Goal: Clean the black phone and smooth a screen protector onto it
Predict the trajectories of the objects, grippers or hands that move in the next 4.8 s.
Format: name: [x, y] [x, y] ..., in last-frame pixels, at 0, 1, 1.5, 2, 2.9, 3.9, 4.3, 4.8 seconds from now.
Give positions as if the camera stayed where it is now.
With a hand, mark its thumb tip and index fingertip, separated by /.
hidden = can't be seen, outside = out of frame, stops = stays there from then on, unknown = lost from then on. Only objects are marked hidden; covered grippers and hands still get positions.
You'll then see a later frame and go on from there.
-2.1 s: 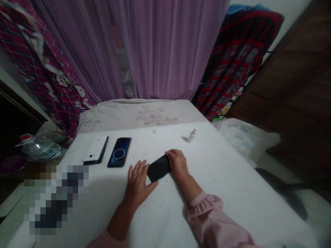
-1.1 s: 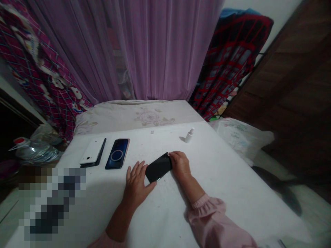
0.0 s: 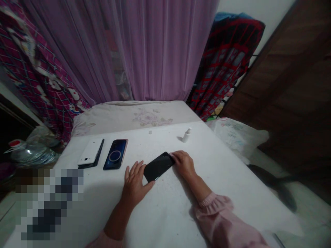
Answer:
small pink cloth: [172, 155] [159, 157] [160, 159] [162, 153] [161, 155] [160, 164] [177, 159] [187, 158]
left hand: [150, 179]/[147, 165] [160, 182]/[152, 167] [157, 182]/[151, 166] [162, 184]/[155, 165] [153, 182]/[150, 165] [153, 179]/[149, 164] stops
right hand: [172, 154]/[169, 154] [160, 158]/[156, 158] [161, 160]/[158, 159] [163, 153]/[161, 153] [163, 155]/[160, 155] [164, 169]/[159, 161] [178, 161]/[174, 158] [190, 154]/[187, 155]

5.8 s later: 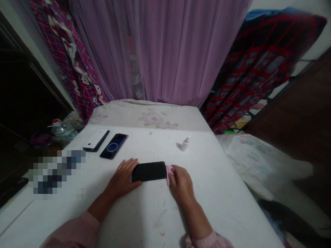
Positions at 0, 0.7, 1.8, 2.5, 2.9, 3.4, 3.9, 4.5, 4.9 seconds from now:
small pink cloth: [170, 173] [154, 175] [142, 166] [146, 164] [165, 163] [166, 173] [168, 172] [162, 178] [164, 164]
right hand: [172, 174]/[171, 171] [156, 177]/[155, 174] [146, 166]/[145, 167] [148, 164]/[148, 166] [165, 162]/[164, 163] [167, 170]/[165, 171] [168, 173]/[166, 171] [162, 180]/[160, 177] [165, 165]/[164, 165]

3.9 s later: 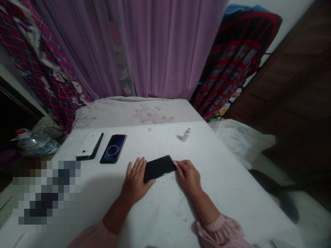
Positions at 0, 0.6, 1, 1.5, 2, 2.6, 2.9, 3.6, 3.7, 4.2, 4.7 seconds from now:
black phone: [159, 167] [157, 169] [157, 169] [154, 170] [156, 170] [159, 170] [159, 170] [159, 170] [160, 171] [159, 173] [159, 176]
small pink cloth: [175, 163] [172, 170] [170, 157] [152, 159] [171, 157] [175, 167] [175, 165] [175, 164] [172, 157] [165, 161] [144, 163]
right hand: [176, 164]/[173, 162] [173, 172]/[170, 169] [172, 157]/[170, 157] [153, 162]/[151, 163] [170, 158]/[169, 158] [176, 166]/[173, 166] [175, 165]/[173, 165] [175, 164]/[173, 164] [173, 158]/[171, 159] [167, 162]/[164, 163] [146, 163]/[144, 163]

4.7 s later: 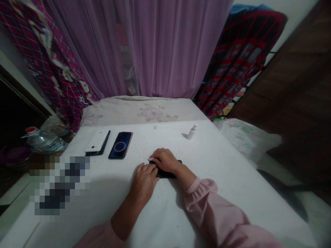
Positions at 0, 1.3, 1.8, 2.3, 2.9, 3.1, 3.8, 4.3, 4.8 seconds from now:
black phone: [165, 172] [166, 167] [169, 168] [169, 167] [166, 166] [165, 162] [162, 167] [167, 165] [163, 166]
small pink cloth: [150, 159] [181, 164] [182, 163] [184, 170] [185, 164] [183, 162] [166, 159] [179, 156] [159, 162]
left hand: [157, 176]/[160, 169] [160, 178]/[160, 169] [167, 177]/[168, 158] [170, 175]/[165, 157] [156, 168]/[151, 156] [155, 164]/[151, 153] [158, 170]/[159, 167] [157, 169]/[157, 169] [157, 170]/[159, 167]
right hand: [153, 159]/[150, 159] [181, 158]/[179, 162] [183, 158]/[183, 164] [184, 164]/[182, 169] [187, 161]/[185, 163] [186, 160]/[183, 161] [168, 162]/[165, 157] [179, 158]/[176, 155] [163, 163]/[158, 159]

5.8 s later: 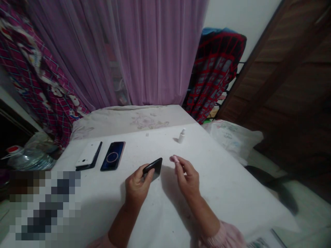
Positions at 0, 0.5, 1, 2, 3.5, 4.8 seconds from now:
black phone: [153, 169] [161, 163] [165, 165] [173, 175] [162, 174] [162, 172]
small pink cloth: [175, 160] [164, 157] [172, 154] [184, 171] [169, 161] [173, 165]
left hand: [151, 170]/[151, 166] [162, 164]/[164, 160] [160, 171]/[163, 165] [167, 183]/[167, 179] [157, 183]/[155, 167] [156, 180]/[154, 167]
right hand: [176, 163]/[172, 158] [168, 160]/[162, 156] [177, 158]/[171, 153] [187, 175]/[182, 170] [173, 162]/[167, 161] [176, 168]/[170, 165]

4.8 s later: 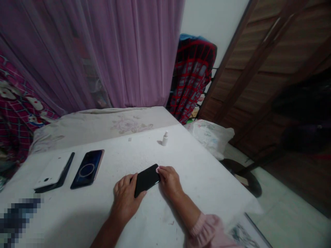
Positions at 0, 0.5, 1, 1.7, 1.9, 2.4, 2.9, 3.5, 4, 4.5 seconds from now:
small pink cloth: [158, 169] [156, 166] [146, 172] [149, 170] [155, 167] [150, 170] [130, 180] [139, 184] [158, 173] [155, 169]
left hand: [140, 189]/[138, 174] [132, 193]/[128, 179] [134, 193]/[130, 179] [135, 193]/[131, 179] [136, 193]/[131, 179] [135, 193]/[131, 179] [132, 196]/[131, 179] [134, 195]/[131, 179] stops
right hand: [160, 173]/[155, 170] [157, 167]/[153, 166] [149, 173]/[144, 172] [151, 172]/[146, 171] [158, 168]/[152, 167] [150, 172]/[146, 170] [132, 184]/[128, 181] [144, 183]/[139, 184] [158, 173]/[157, 173] [156, 171]/[152, 170]

